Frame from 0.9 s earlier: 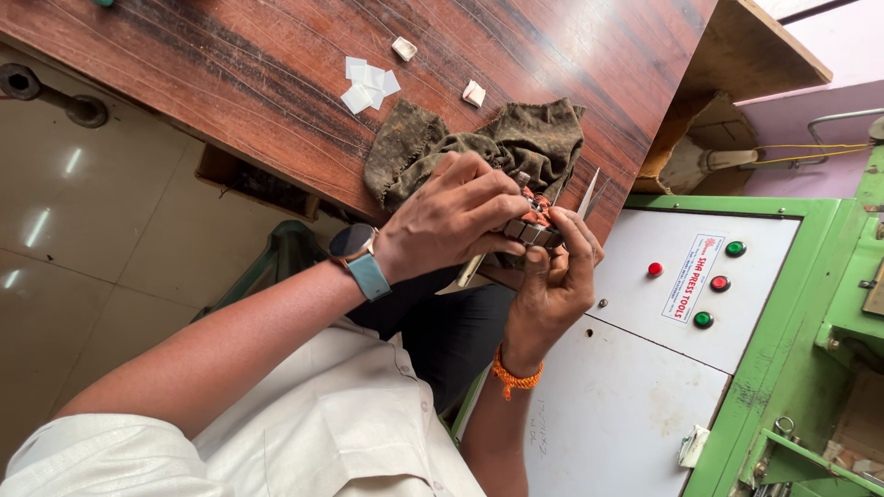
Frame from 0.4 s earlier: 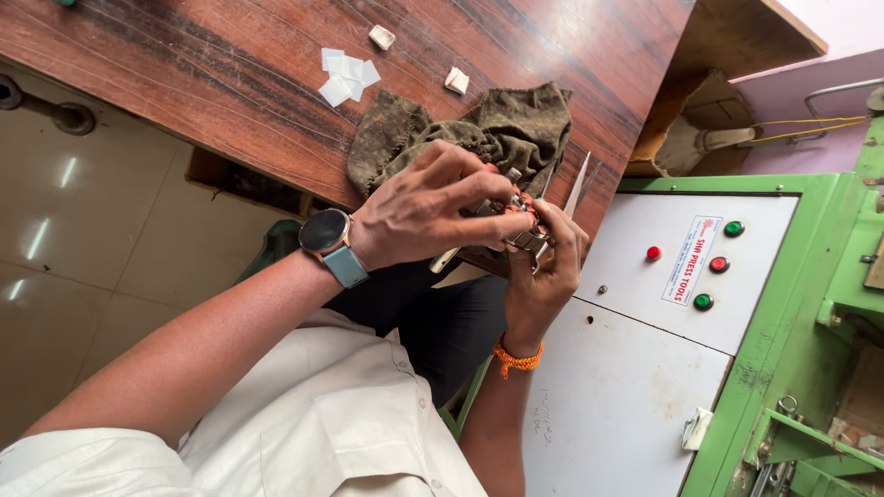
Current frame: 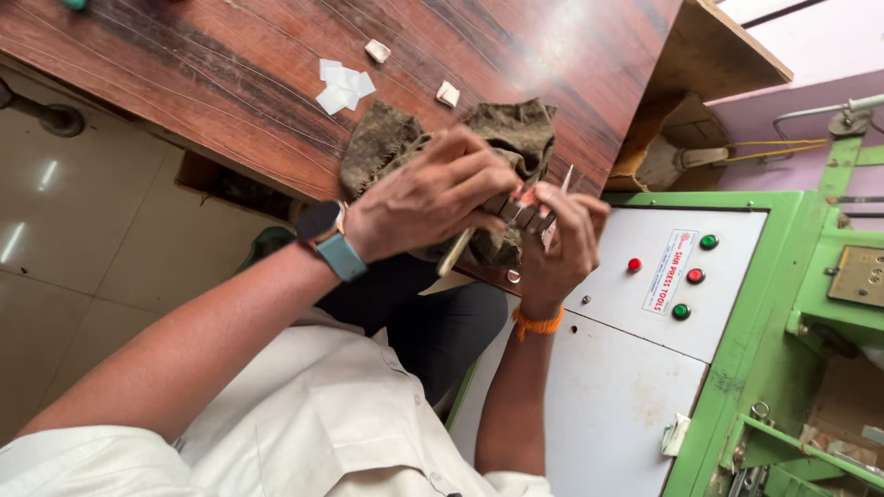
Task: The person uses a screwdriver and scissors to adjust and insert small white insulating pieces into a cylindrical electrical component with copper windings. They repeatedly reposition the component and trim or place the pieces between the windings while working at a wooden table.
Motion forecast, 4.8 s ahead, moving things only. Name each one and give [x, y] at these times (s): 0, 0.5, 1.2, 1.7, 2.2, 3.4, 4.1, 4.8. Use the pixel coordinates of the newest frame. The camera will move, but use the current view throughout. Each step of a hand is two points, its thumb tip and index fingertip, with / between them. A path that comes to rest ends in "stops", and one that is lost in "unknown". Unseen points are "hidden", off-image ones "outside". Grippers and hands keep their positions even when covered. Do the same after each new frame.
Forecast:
copper-wound motor stator with shaft: [517, 207] [516, 210] [508, 193] [509, 201] [516, 209] [518, 215] [519, 215] [534, 150]
green-handled screwdriver: hidden [516, 236] [553, 238] [639, 285] [766, 369] [611, 259] [609, 275] [615, 323]
olive-brown cloth rag: [463, 142] [463, 142] [463, 142] [463, 142] [463, 142] [463, 142] [463, 142] [489, 78]
left hand: [510, 234]/[519, 181] [501, 247]/[538, 179] [518, 242]/[516, 188] [525, 252]/[524, 205] [525, 254]/[534, 211] [523, 251]/[543, 210] [518, 247]/[545, 205] [538, 157]/[540, 97]
right hand: [523, 207]/[547, 193] [551, 240]/[549, 229] [557, 235]/[564, 229] [631, 306]/[678, 285] [782, 389]/[802, 382] [592, 263]/[610, 262] [612, 287]/[609, 266] [622, 326]/[603, 310]

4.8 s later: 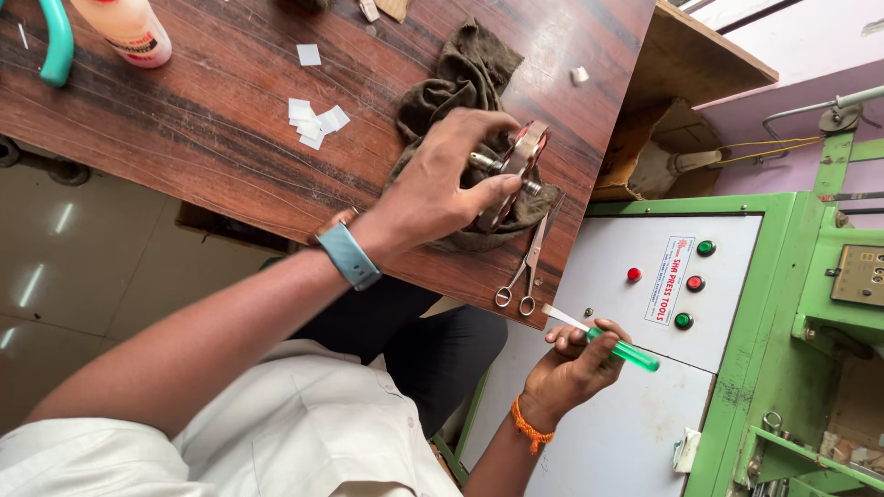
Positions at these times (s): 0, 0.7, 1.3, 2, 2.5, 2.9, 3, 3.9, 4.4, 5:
copper-wound motor stator with shaft: [511, 174] [499, 168] [491, 202] [484, 189] [487, 191] [488, 190] [487, 188] [497, 189] [497, 180] [483, 169]
green-handled screwdriver: [605, 341] [578, 345] [537, 287] [603, 311] [567, 305] [605, 248] [597, 241] [578, 229] [609, 280] [692, 360]
olive-brown cloth rag: [459, 110] [489, 110] stops
left hand: [516, 181]/[513, 123] [487, 173]/[482, 129] [476, 223]/[514, 176] [480, 209]/[492, 168] [481, 208]/[493, 172] [480, 207]/[491, 171] [478, 207]/[491, 170] [499, 205]/[516, 169] [492, 193]/[513, 152] [459, 168]/[496, 130]
right hand: [618, 341]/[600, 324] [601, 329]/[589, 308] [527, 306]/[552, 267] [591, 322]/[611, 298] [572, 301]/[570, 297] [630, 270]/[659, 251] [620, 251]/[644, 240] [540, 214]/[567, 206] [629, 288]/[596, 266] [717, 373]/[695, 368]

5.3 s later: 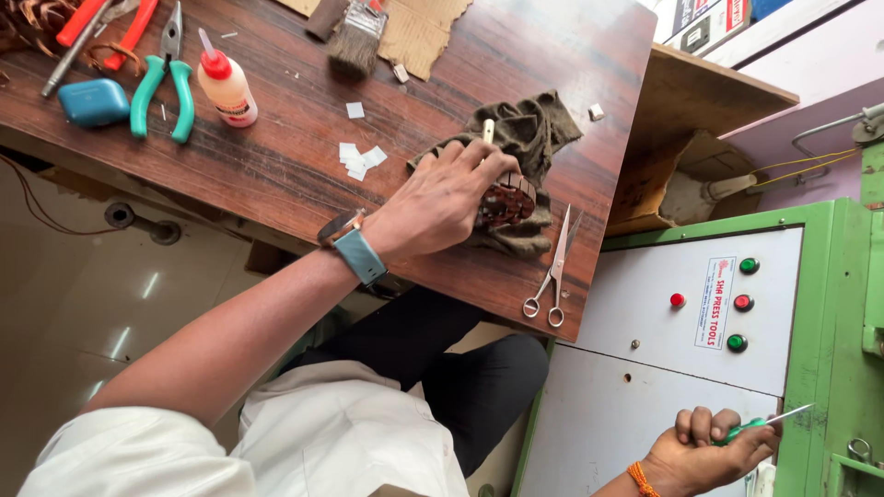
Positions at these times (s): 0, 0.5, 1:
green-handled screwdriver: [754, 427] [656, 350] [544, 266]
left hand: [470, 194]/[514, 163] [505, 228]/[520, 188] [506, 238]/[524, 188]
right hand: [775, 439]/[776, 422] [676, 337]/[649, 328] [531, 264]/[542, 237]

